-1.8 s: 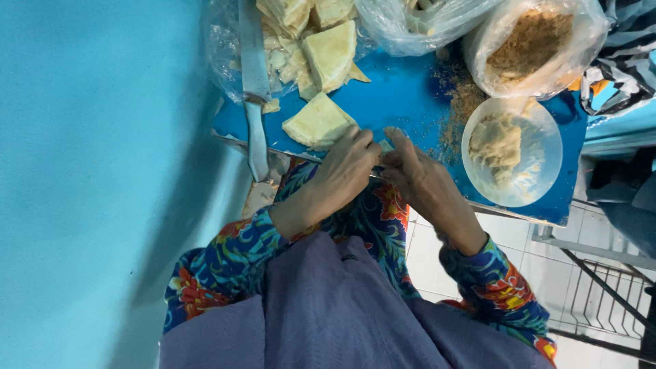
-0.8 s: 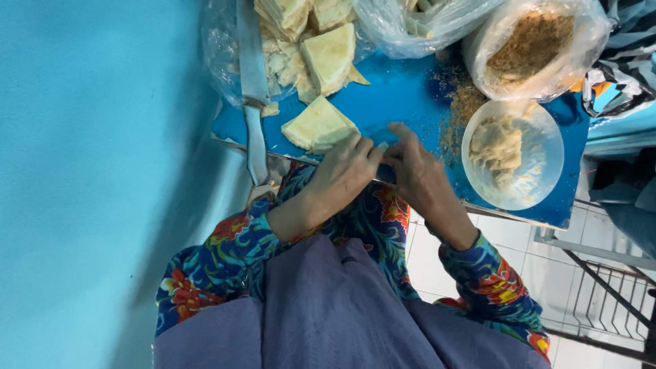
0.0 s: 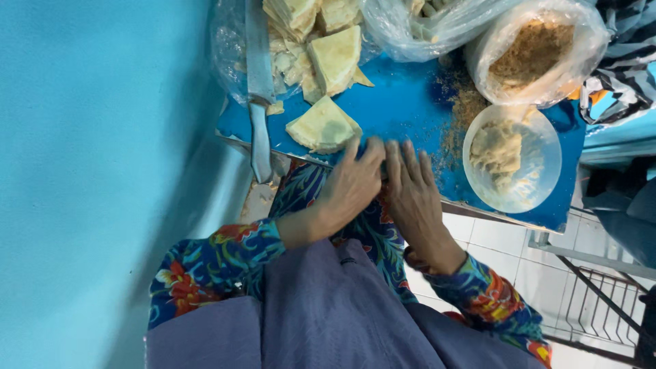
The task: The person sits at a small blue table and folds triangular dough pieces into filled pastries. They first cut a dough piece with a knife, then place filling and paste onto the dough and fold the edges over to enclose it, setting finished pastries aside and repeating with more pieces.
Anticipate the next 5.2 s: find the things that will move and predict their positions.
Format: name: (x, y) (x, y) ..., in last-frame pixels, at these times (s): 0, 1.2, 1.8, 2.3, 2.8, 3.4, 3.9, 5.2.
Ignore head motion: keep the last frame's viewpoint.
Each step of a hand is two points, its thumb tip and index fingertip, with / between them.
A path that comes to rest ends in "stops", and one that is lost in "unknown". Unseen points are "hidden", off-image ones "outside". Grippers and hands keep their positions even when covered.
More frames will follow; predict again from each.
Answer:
triangular dough wrapper: (323, 125) (313, 125) (319, 118) (383, 148) (391, 163) stops
left hand: (371, 173)/(371, 153) (317, 171)/(320, 151) (321, 171)/(325, 150) (338, 171)/(335, 151) (369, 180)/(373, 171) (368, 179)/(374, 171) (362, 181)/(369, 175) (363, 178)/(368, 172)
right hand: (395, 178)/(390, 143) (331, 138)/(326, 94) (332, 132)/(330, 98) (403, 163)/(398, 148) (494, 212)/(506, 175) (507, 217)/(509, 200) (405, 172)/(384, 145) (489, 55)/(498, 48)

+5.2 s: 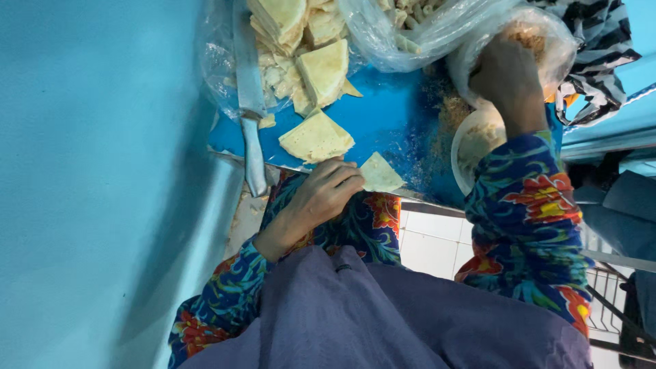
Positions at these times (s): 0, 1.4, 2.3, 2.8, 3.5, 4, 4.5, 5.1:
triangular dough wrapper: (379, 174) (377, 172) (376, 166) (377, 164) (378, 161) (380, 148) (382, 134) hidden
left hand: (357, 187)/(361, 182) (360, 196)/(371, 182) (366, 188)/(373, 177) (366, 169)/(369, 169) (363, 182)/(365, 173) (364, 176)/(365, 151) (316, 182)/(312, 161) (311, 180)/(320, 155)
right hand: (470, 66)/(478, 59) (393, 194)/(394, 181) (383, 185)/(386, 154) (381, 176)/(381, 136) (385, 175)/(389, 149) (376, 186)/(383, 152) (396, 125)/(400, 86) (334, 142)/(332, 102)

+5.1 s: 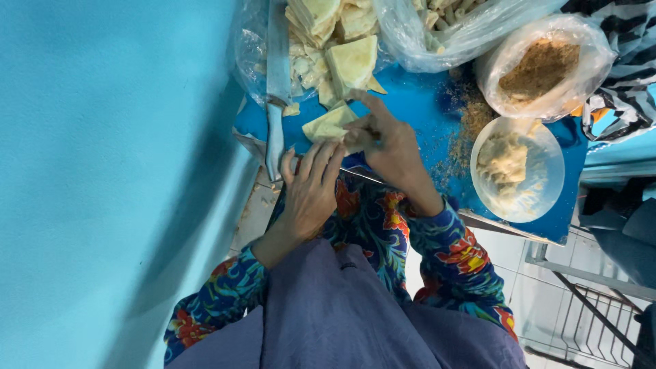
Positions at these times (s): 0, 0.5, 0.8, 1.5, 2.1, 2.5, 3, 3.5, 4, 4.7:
triangular dough wrapper: (334, 124) (392, 156) (398, 166) (398, 166) (385, 164) stops
left hand: (328, 171)/(340, 147) (344, 168)/(349, 148) (372, 185)/(381, 174) (368, 184)/(380, 176) (359, 181)/(370, 172) (365, 179)/(369, 171) (368, 175)/(371, 166) (366, 179)/(369, 168) (363, 180)/(367, 171) (358, 177)/(366, 171)
right hand: (354, 134)/(357, 95) (416, 157)/(423, 134) (487, 190)/(494, 167) (508, 229)/(502, 202) (405, 180)/(392, 149) (417, 177)/(405, 144) (416, 168)/(423, 143) (510, 51)/(541, 10) (459, 99)/(485, 82) (409, 165)/(417, 149)

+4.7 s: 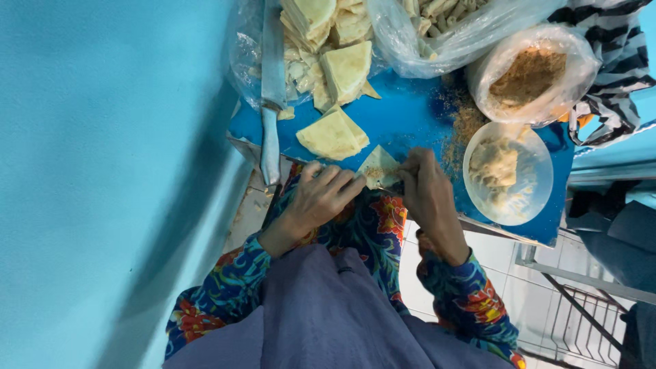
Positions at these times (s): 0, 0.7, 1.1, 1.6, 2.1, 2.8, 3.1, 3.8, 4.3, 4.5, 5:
triangular dough wrapper: (379, 168) (384, 167) (384, 167) (383, 167) (378, 164) (378, 159) (382, 157) (382, 156) (380, 155) (382, 154) (382, 171)
left hand: (353, 182)/(361, 176) (371, 194)/(375, 178) (367, 192)/(374, 179) (368, 192)/(375, 180) (370, 190)/(373, 179) (371, 182)/(376, 173) (375, 174)/(377, 171) (367, 179)/(373, 168) (368, 171)/(372, 159) (366, 176)/(372, 163) (366, 194)/(368, 184)
right hand: (403, 171)/(411, 155) (401, 172)/(406, 146) (410, 171)/(413, 138) (405, 173)/(408, 140) (394, 176)/(399, 143) (389, 170)/(382, 136) (390, 174)/(386, 140) (391, 172)/(390, 139) (391, 171)/(389, 139) (389, 170)/(391, 145) (398, 190)/(392, 164)

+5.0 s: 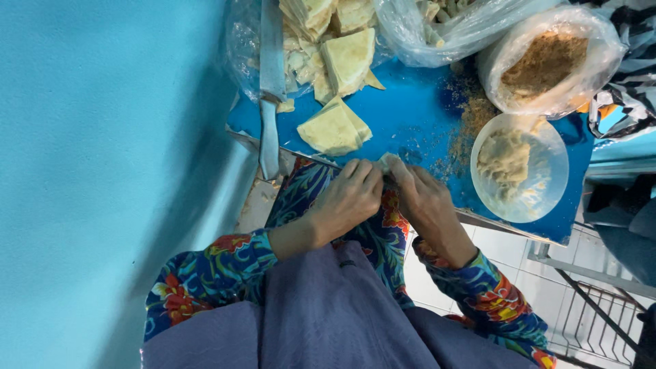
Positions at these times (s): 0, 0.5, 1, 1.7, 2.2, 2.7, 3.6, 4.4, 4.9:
triangular dough wrapper: (384, 164) (383, 157) (382, 150) hidden hidden hidden hidden hidden hidden
torn dough wrapper scrap: hidden hidden hidden (326, 121) (326, 123) (433, 94) (437, 144) (354, 115) (354, 115)
left hand: (367, 187)/(369, 177) (386, 167)/(378, 132) (324, 163)/(322, 137) (317, 160)/(317, 140) (321, 160)/(325, 148) (319, 159)/(330, 141) (375, 161)/(378, 154) (372, 176)/(384, 164) (371, 183)/(383, 175)
right hand: (400, 183)/(393, 156) (402, 177)/(394, 133) (399, 140)/(395, 98) (329, 154)/(333, 111) (340, 147)/(345, 106) (445, 121)/(478, 85) (462, 137)/(474, 109) (439, 179)/(450, 143) (512, 234)/(514, 194)

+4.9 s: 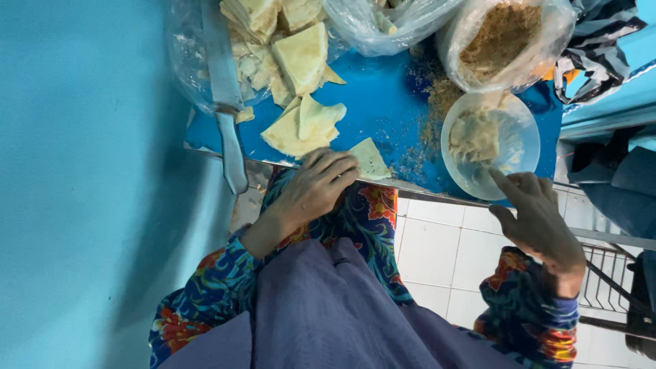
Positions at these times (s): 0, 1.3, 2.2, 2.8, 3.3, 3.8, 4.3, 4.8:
left hand: (345, 181)/(356, 172) (357, 181)/(357, 169) (354, 183)/(357, 168) (355, 181)/(355, 168) (344, 167)/(340, 156) (346, 167)/(338, 159) (352, 169)/(348, 162) (345, 179)/(358, 163)
right hand: (492, 212)/(490, 172) (400, 149)/(385, 132) (367, 176)/(365, 144) (487, 37)/(495, 12) (454, 18)/outside (364, 166)/(362, 150) (389, 167)/(398, 149) (385, 170)/(394, 141)

